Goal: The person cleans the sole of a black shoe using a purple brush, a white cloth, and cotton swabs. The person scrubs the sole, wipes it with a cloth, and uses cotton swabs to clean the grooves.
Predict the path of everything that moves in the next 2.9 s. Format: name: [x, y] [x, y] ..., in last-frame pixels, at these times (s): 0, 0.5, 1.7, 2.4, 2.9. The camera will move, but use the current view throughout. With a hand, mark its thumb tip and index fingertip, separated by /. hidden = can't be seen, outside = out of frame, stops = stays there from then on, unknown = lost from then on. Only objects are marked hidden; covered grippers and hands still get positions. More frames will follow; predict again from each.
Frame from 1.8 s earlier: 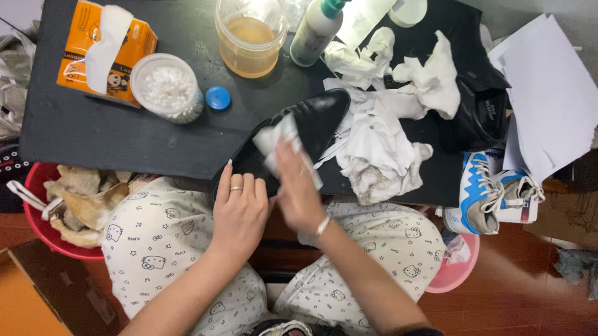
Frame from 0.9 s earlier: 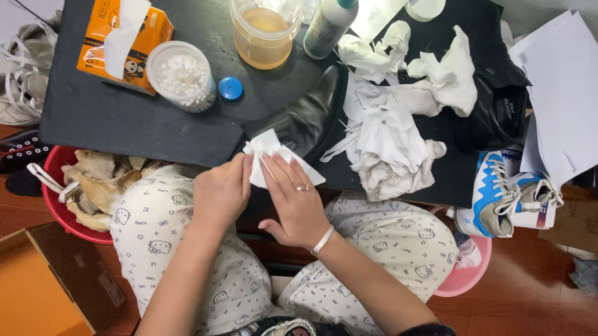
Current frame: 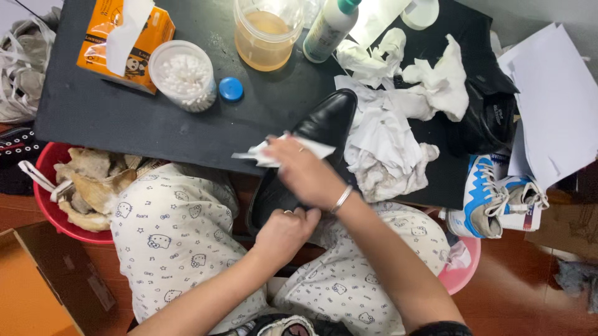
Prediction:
black leather shoe: [306, 154] [292, 162] [337, 119] stops
white wiping tissue: [285, 149] [367, 138] hidden hidden hidden
purple and black brush: hidden hidden [415, 100] [457, 74] [390, 116]
left hand: [300, 223]/[305, 215] [269, 186]/[259, 178] [259, 154]/[259, 133] [275, 80]/[271, 57] [345, 161]/[340, 155]
right hand: [285, 170]/[269, 151] [376, 155]/[370, 133] [421, 105]/[427, 95] [452, 79]/[463, 79] [409, 109]/[409, 104]

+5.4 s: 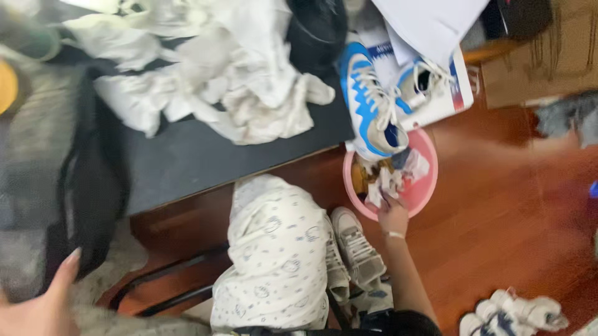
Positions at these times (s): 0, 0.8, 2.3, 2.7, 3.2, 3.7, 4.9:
black leather shoe: [51, 177] outside [26, 191] [23, 190] outside outside outside
purple and black brush: [385, 194] [280, 124] [266, 124] [271, 121] [276, 130] [100, 191] outside
left hand: [80, 251]/outside [79, 258]/outside [94, 256]/outside [92, 253]/outside [103, 263]/outside [54, 296]/outside [25, 280]/outside
right hand: [382, 200]/[384, 193] [292, 149]/[287, 130] [285, 154]/[265, 126] [290, 152]/[272, 123] [291, 153]/[278, 133] [138, 213]/[106, 185] outside

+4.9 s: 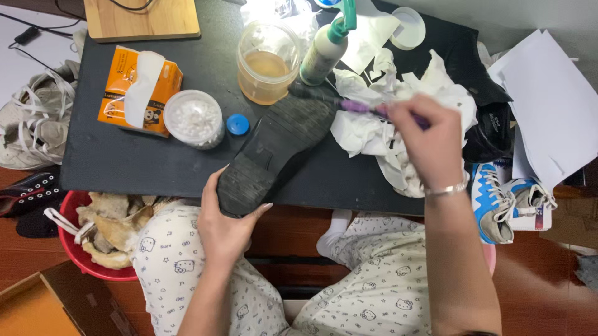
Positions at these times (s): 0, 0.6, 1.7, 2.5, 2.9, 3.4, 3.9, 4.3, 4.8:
black leather shoe: [276, 149] [300, 186] [295, 180] [284, 171] [285, 173] [284, 171] [287, 172] stops
purple and black brush: [355, 105] [343, 192] [328, 199] [338, 196] [355, 185] [343, 203] [342, 199] [351, 203] [333, 169]
left hand: [268, 204]/[226, 168] [256, 226]/[243, 182] [257, 214]/[242, 179] [239, 200]/[231, 166] [244, 200]/[230, 169] [243, 201]/[228, 167] [250, 203]/[232, 168] stops
right hand: [391, 111]/[387, 113] [357, 218]/[350, 194] [335, 222]/[335, 208] [335, 217]/[340, 201] [352, 206]/[358, 189] [342, 225]/[346, 207] [341, 222]/[344, 204] [349, 224]/[354, 206] [340, 196]/[339, 176]

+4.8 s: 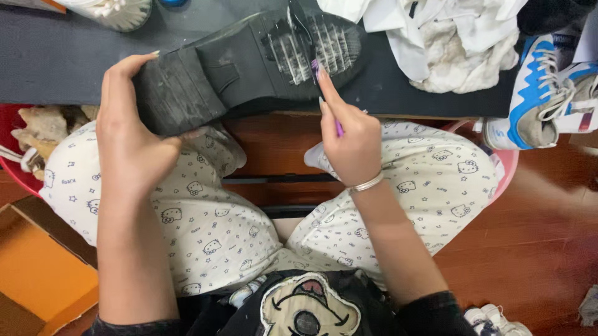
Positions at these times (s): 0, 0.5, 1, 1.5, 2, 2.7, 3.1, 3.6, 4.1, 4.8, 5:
black leather shoe: [248, 70] [245, 75] [242, 75] [238, 72] [240, 67] [239, 66] [238, 60] [248, 59] [249, 55] [256, 58] [257, 58]
purple and black brush: [315, 67] [306, 72] [273, 106] [261, 116] [255, 128] [233, 117] [223, 125] [220, 134] [212, 114] [235, 165] [224, 122]
left hand: [193, 128]/[149, 63] [186, 135]/[150, 65] [204, 131]/[132, 55] [197, 125]/[122, 51] [196, 127]/[121, 55] [211, 121]/[128, 60] [208, 118]/[125, 60] [207, 117]/[140, 62] [212, 110]/[140, 64] [215, 112]/[148, 63] [218, 112]/[148, 65]
right hand: [326, 111]/[324, 79] [319, 113]/[314, 82] [289, 140]/[280, 112] [279, 145]/[268, 118] [285, 144]/[271, 128] [246, 159]/[231, 127] [242, 163]/[220, 136] [254, 160]/[231, 130] [249, 158]/[218, 127] [265, 194]/[234, 167] [261, 165]/[230, 133]

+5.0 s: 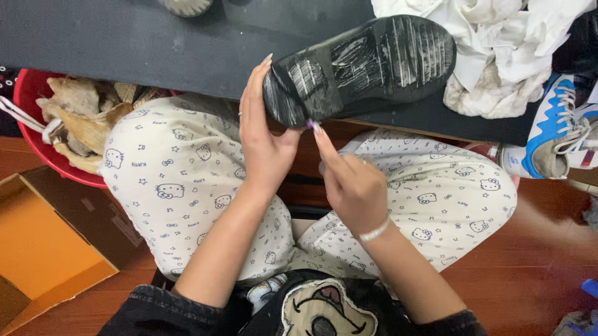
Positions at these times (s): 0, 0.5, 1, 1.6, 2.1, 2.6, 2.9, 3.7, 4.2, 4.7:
black leather shoe: [359, 70] [358, 67] [363, 69] [361, 73] [363, 69] [365, 70] [367, 74] [365, 82] [362, 84] [357, 80]
purple and black brush: [310, 123] [317, 102] [340, 129] [354, 134] [345, 125] [346, 112] [372, 155] [367, 120] [409, 91] [398, 102]
left hand: [305, 113]/[264, 66] [306, 110]/[263, 62] [305, 114]/[269, 65] [300, 117]/[271, 66] [298, 117]/[268, 66] [300, 117]/[270, 67] [303, 118]/[274, 63] [305, 120]/[276, 81] [296, 123]/[272, 83] [295, 122]/[268, 80]
right hand: [335, 166]/[320, 134] [338, 152]/[328, 119] [354, 166]/[347, 136] [360, 171]/[359, 142] [356, 162]/[351, 132] [359, 148]/[356, 120] [379, 179]/[380, 153] [366, 154]/[365, 131] [393, 127]/[395, 105] [385, 139]/[389, 113]

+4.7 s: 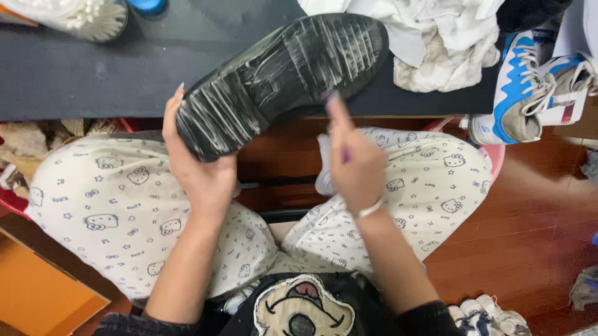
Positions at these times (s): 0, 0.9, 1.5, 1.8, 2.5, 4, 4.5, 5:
black leather shoe: [280, 82] [250, 86] [250, 81] [250, 82] [240, 82] [222, 77] [226, 75] [227, 76]
purple and black brush: [331, 96] [316, 152] [320, 128] [316, 92] [322, 91] [331, 111] [314, 94] [293, 89]
left hand: [228, 136]/[179, 101] [205, 129]/[149, 93] [194, 133]/[144, 86] [190, 134]/[143, 86] [183, 140]/[136, 91] [179, 129]/[114, 85] [172, 131]/[112, 86] [174, 131]/[114, 86]
right hand: [327, 136]/[322, 110] [324, 177]/[319, 154] [337, 168]/[328, 136] [329, 129]/[323, 97] [329, 130]/[326, 102] [342, 136]/[345, 110] [335, 126]/[331, 90] [321, 127]/[311, 88]

